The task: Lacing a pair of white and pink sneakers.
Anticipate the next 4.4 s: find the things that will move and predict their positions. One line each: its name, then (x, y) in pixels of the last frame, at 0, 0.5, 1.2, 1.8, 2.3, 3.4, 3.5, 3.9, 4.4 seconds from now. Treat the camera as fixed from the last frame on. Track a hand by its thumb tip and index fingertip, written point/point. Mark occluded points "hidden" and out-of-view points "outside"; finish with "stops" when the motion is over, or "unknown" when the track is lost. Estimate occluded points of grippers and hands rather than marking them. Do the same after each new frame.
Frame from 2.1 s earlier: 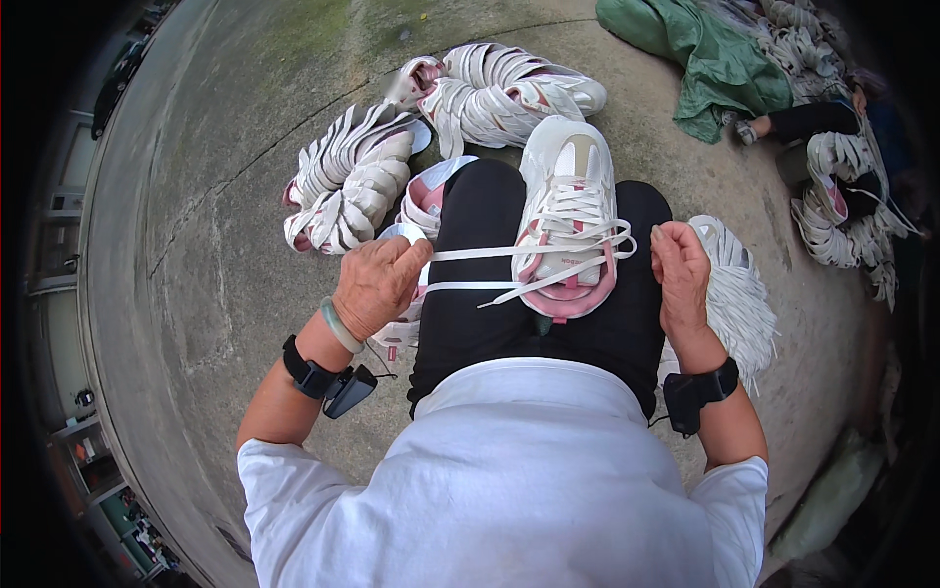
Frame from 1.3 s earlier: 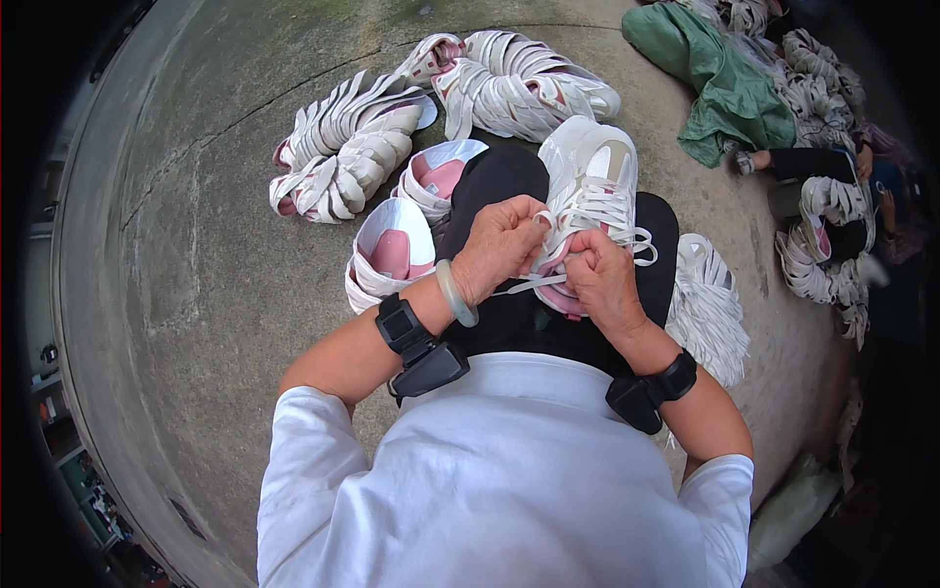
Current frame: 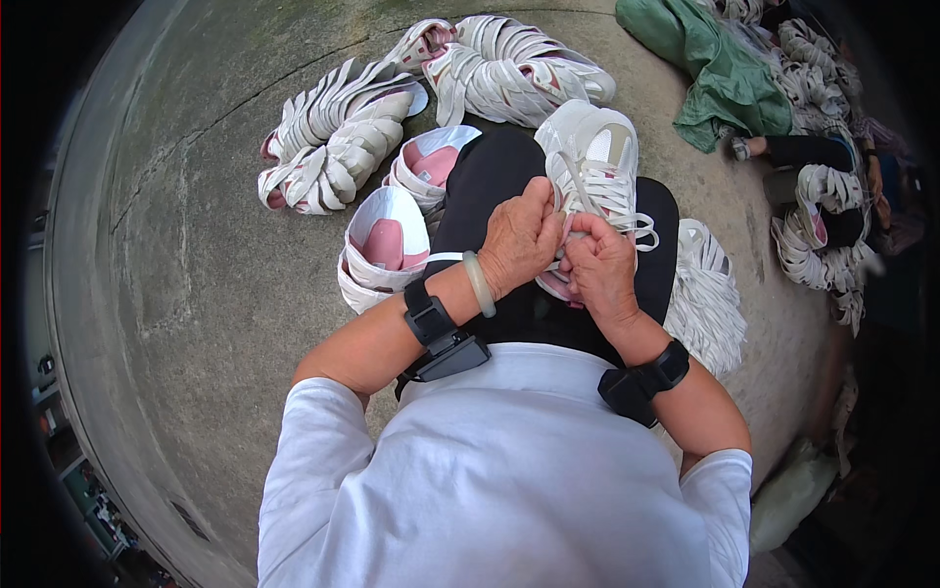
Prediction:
white and pink sneaker upper: (596, 196) (584, 209) (593, 210) (595, 210) (581, 178) (594, 150) stops
white and pink sneaker upper: (386, 241) (386, 241) (386, 241) (369, 190) (453, 99) (457, 147) (460, 149) (481, 141) (433, 211)
white shoelace: (585, 203) (582, 213) (599, 220) (603, 219) (588, 169) (599, 152) stops
left hand: (560, 211)/(546, 207) (546, 199)/(553, 206) (348, 212)/(341, 216) (331, 197)/(327, 202) (387, 104)/(381, 115) (473, 242)/(484, 226) (461, 237)/(470, 226) (451, 207)/(454, 196) (336, 125)/(320, 138)
right hand: (569, 241)/(562, 230) (614, 272)/(612, 279) (661, 279)/(653, 282) (629, 262)/(637, 233) (628, 198)/(634, 184) (476, 204)/(471, 189) (483, 199)/(474, 187) (517, 174)/(496, 164) (476, 234)/(469, 224)

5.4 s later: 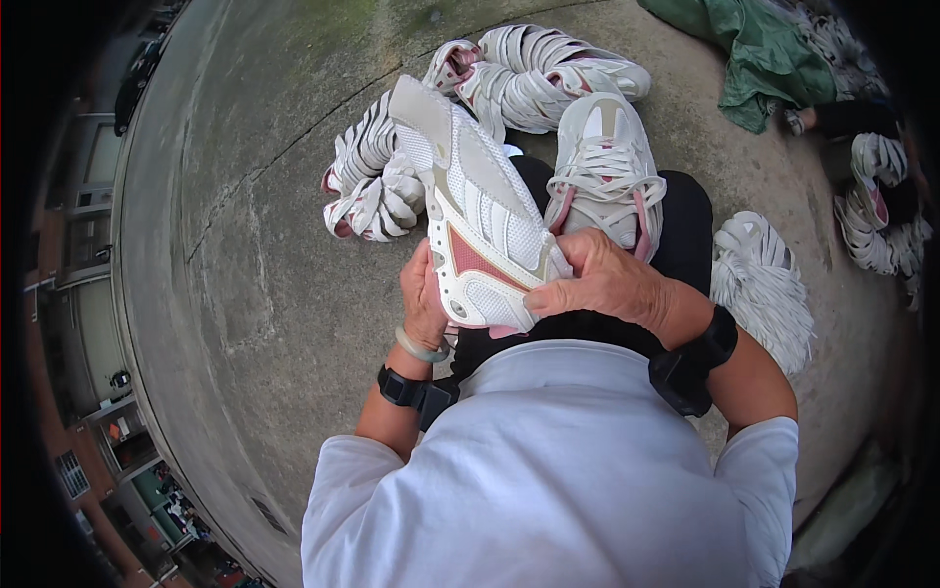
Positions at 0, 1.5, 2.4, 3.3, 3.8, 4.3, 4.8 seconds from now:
white and pink sneaker upper: (477, 223) (612, 189) (618, 197) (599, 187) (611, 198) (625, 206) (625, 206)
left hand: (452, 250)/(467, 235) (586, 210)/(566, 201) (612, 263)/(634, 213) (598, 265)/(608, 230) (608, 276)/(626, 239) (715, 274)/(739, 197) (548, 194)/(550, 201)
right hand: (532, 308)/(511, 285) (642, 227)/(656, 193) (729, 300)/(729, 296) (689, 271)/(695, 269) (702, 280)/(705, 280) (721, 240)/(720, 242) (840, 297)/(839, 303)

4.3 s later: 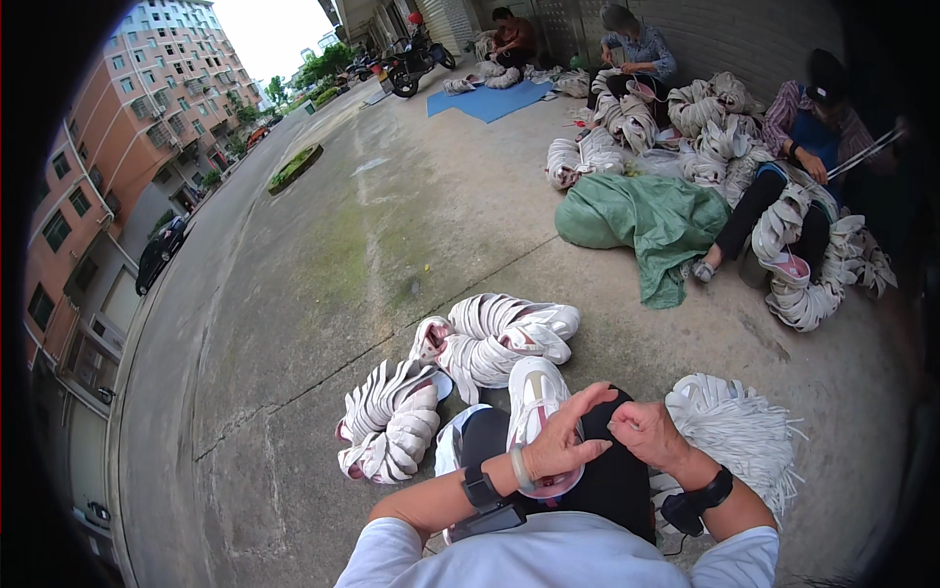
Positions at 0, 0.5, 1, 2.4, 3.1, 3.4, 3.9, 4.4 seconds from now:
white and pink sneaker upper: (543, 426) (543, 426) (543, 426) (552, 432) stops
white shoelace: hidden (612, 423) hidden (547, 403) (547, 405) (551, 404) (552, 410) (544, 412)
left hand: (605, 449)/(609, 393) (490, 436)/(495, 439) (583, 408)/(576, 406) (533, 411)/(529, 410) (542, 415)/(533, 413) (543, 419)/(538, 408) (547, 418)/(543, 409) (428, 427)/(421, 430)
right hand: (619, 423)/(621, 424) (786, 378)/(788, 382) (589, 403)/(583, 398) (566, 402)/(573, 403) (557, 413)/(564, 411) (566, 410)/(573, 404) (556, 410)/(559, 410) (594, 411)/(594, 397)

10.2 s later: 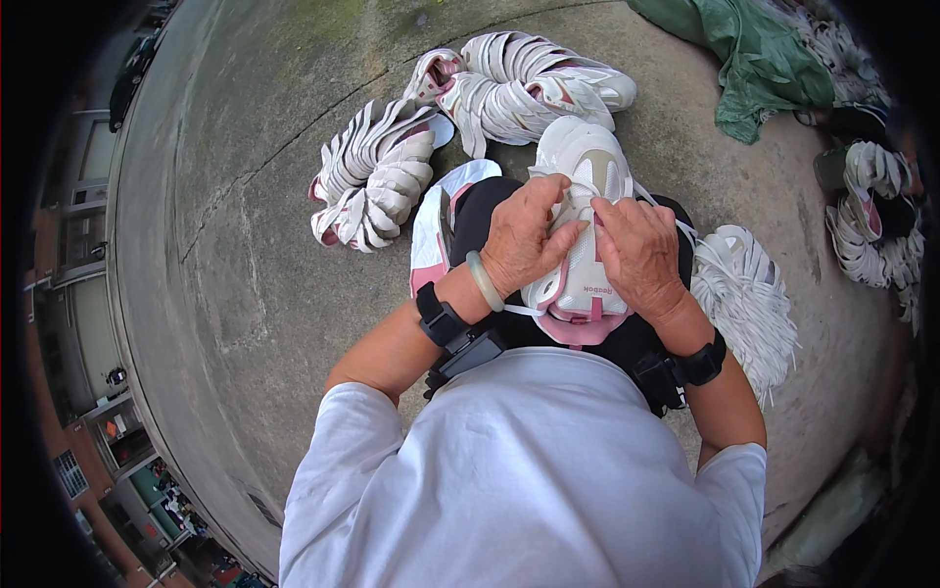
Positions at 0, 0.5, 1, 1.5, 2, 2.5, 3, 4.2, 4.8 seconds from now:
white and pink sneaker upper: (585, 243) (571, 242) (563, 245) (574, 238) (578, 234) (588, 237) (577, 235) (571, 237) (582, 237)
white shoelace: (582, 191) (581, 195) (570, 205) (581, 201) (597, 200) (593, 205) (587, 208) (590, 203) (601, 205)
left hand: (580, 225)/(569, 192) (552, 236)/(547, 214) (548, 229)/(547, 217) (556, 229)/(556, 216) (568, 216)/(574, 201) (566, 224)/(564, 207) (527, 180)/(539, 158) (557, 201)/(558, 185) (605, 217)/(572, 125)
right hand: (603, 234)/(598, 202) (587, 233)/(589, 207) (570, 228)/(577, 215) (583, 221)/(584, 219) (600, 230)/(600, 235) (769, 395)/(772, 399) (642, 260)/(650, 242) (656, 330)/(672, 305) (620, 250)/(632, 201)

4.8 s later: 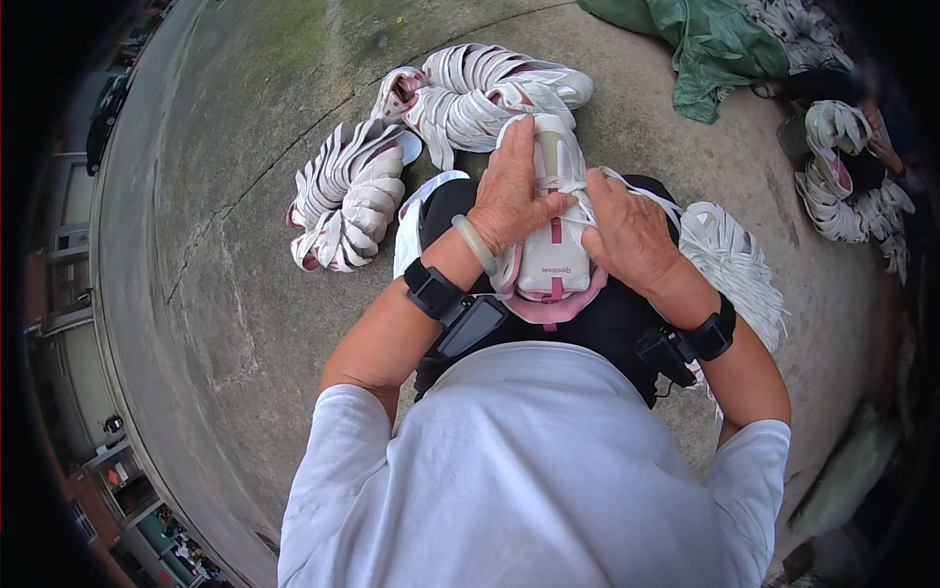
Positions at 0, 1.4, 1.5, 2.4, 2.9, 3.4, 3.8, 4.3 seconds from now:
white shoelace: (566, 188) (640, 247) (641, 249) (551, 199) (557, 196) (549, 197) (548, 202) (508, 209)
left hand: (571, 199)/(529, 117) (575, 213)/(575, 204) (574, 214)/(574, 205) (239, 367)/(245, 375) (114, 297)/(119, 261) (149, 373)/(152, 378) (161, 425)/(165, 429) (202, 175)/(202, 172)
right hand: (589, 229)/(595, 180) (597, 203)/(589, 198) (598, 203)/(588, 197) (589, 218)/(594, 205) (591, 166)/(590, 175) (604, 169)/(598, 164) (613, 232)/(611, 213) unknown

